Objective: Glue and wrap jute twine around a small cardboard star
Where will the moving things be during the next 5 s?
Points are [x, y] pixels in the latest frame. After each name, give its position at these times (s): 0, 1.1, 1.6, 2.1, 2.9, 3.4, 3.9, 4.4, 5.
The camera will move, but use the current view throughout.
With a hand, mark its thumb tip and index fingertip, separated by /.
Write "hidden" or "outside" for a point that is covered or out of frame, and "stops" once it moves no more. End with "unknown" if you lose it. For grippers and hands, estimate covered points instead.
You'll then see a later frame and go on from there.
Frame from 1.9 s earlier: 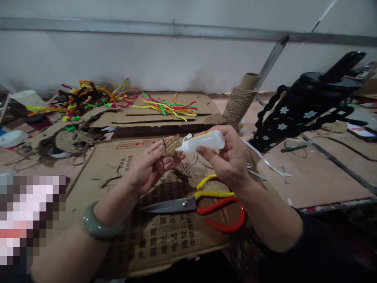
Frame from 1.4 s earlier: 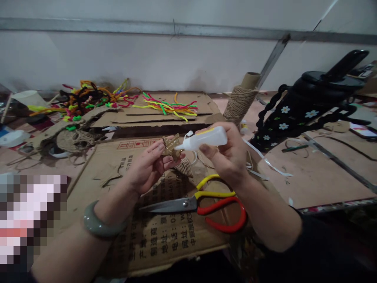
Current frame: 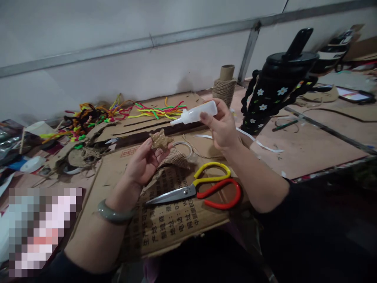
white glue bottle: [197, 114] [211, 137] stops
small cardboard star: [161, 141] [161, 142] [161, 141] [159, 139] [159, 141] [162, 143] [168, 147] [166, 152] [167, 152]
jute twine strand: [203, 156] [203, 156] [203, 156] [203, 156] [175, 126] [165, 131] [168, 138] [165, 145] [164, 145]
left hand: [154, 139]/[160, 135] [153, 141]/[159, 139] [154, 140]/[159, 139] [150, 139]/[155, 137] [153, 140]/[159, 135] [157, 144]/[162, 137] [163, 147]/[167, 143] [166, 148]/[166, 147] [166, 149]/[167, 146]
right hand: [200, 111]/[203, 105] [214, 143]/[216, 136] unknown

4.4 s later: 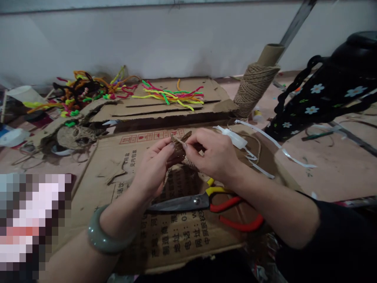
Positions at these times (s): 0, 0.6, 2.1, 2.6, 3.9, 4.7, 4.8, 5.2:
small cardboard star: [178, 149] [179, 150] [185, 149] [185, 149] [183, 149] [185, 150] stops
jute twine strand: [181, 142] [180, 142] [189, 141] [189, 140] [187, 140] [188, 143] stops
left hand: [179, 145]/[180, 143] [179, 146]/[181, 143] [181, 145]/[183, 142] [180, 144]/[182, 143] [180, 144]/[184, 142] [182, 146]/[187, 143] stops
right hand: [188, 144]/[188, 150] [188, 145]/[187, 149] [197, 139]/[196, 142] [199, 138]/[197, 140] [199, 137]/[194, 139] [198, 140]/[192, 142] [198, 141]/[192, 142] [197, 141]/[190, 139]

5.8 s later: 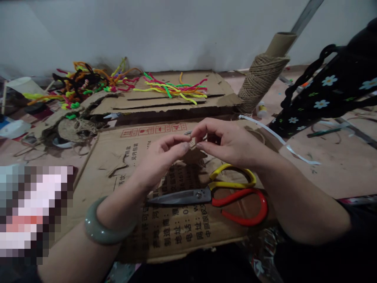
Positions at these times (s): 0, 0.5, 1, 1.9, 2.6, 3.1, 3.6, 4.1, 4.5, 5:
small cardboard star: [193, 153] [192, 157] [191, 152] [191, 147] [189, 146] [190, 145] [191, 146] [190, 146] [190, 147] [189, 143]
jute twine strand: [193, 145] [191, 150] [191, 144] [190, 133] [189, 133] [190, 134] [191, 135] [190, 134] [189, 138] [187, 133]
left hand: [191, 144]/[191, 140] [193, 157]/[193, 157] [189, 153]/[190, 152] [189, 143]/[185, 143] [190, 144]/[188, 143] [188, 143]/[187, 142] [189, 144]/[187, 143] [190, 145]/[187, 145] [196, 150]/[188, 146] [187, 140]/[182, 140]
right hand: [198, 144]/[191, 141] [196, 150]/[188, 144] [196, 136]/[191, 136] [200, 137]/[198, 140] [196, 138]/[195, 141] [197, 138]/[194, 142] [197, 138]/[196, 142] [197, 136]/[196, 142] [195, 137]/[194, 142] [194, 131]/[193, 125]

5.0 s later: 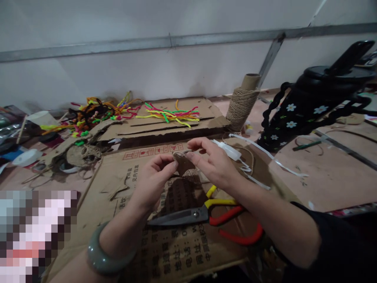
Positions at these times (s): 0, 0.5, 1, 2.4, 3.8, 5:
small cardboard star: [183, 164] [183, 161] [186, 170] [188, 173] [185, 169] [185, 171]
jute twine strand: [181, 155] [182, 153] [184, 161] stops
left hand: [182, 161]/[177, 160] [181, 161]/[177, 160] [189, 171]/[187, 168] [189, 172]/[187, 172] [184, 167]/[182, 167] [185, 169]/[183, 169]
right hand: [187, 153]/[187, 147] [190, 152]/[187, 151] [187, 161]/[186, 161] [186, 162]/[186, 168] [189, 161]/[188, 164] [189, 163]/[189, 168]

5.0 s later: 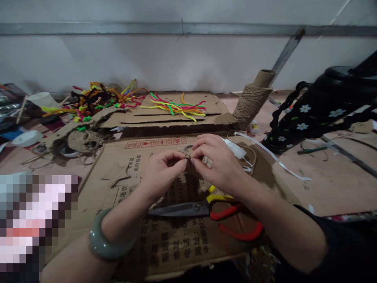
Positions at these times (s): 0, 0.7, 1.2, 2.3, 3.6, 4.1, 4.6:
small cardboard star: [190, 165] [194, 170] [196, 169] [197, 173] [194, 163] [196, 167] [199, 168]
left hand: [191, 163]/[189, 163] [193, 164]/[192, 164] [195, 163]/[196, 163] [196, 170]/[192, 172] [193, 160]/[186, 163] [196, 163]/[190, 166] [197, 166]/[192, 167]
right hand: [195, 157]/[195, 163] [194, 160]/[194, 163] [196, 158]/[195, 161] [193, 165]/[192, 163] [204, 154]/[206, 157] [203, 152]/[203, 157] [203, 154]/[201, 155]

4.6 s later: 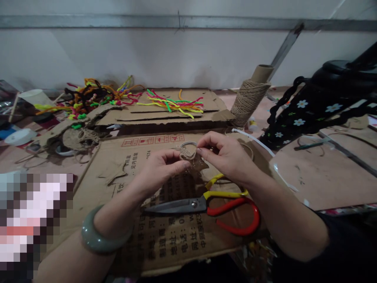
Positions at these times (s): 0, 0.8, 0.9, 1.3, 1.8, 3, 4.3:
small cardboard star: [196, 164] [196, 173] [196, 172] [196, 173] [193, 168] [186, 159] [191, 163]
jute twine strand: [191, 156] [192, 162] [192, 162] [192, 162] [190, 157] [186, 148] [189, 153]
left hand: [194, 163]/[189, 163] [191, 169]/[191, 171] [191, 170]/[191, 172] [194, 167]/[193, 169] [190, 166]/[188, 167] [184, 154]/[182, 157] [192, 160]/[189, 161]
right hand: [200, 150]/[197, 151] [197, 160]/[194, 162] [196, 160]/[193, 162] [197, 160]/[194, 163] [194, 153]/[187, 157] [193, 153]/[191, 154] [195, 155]/[192, 156]

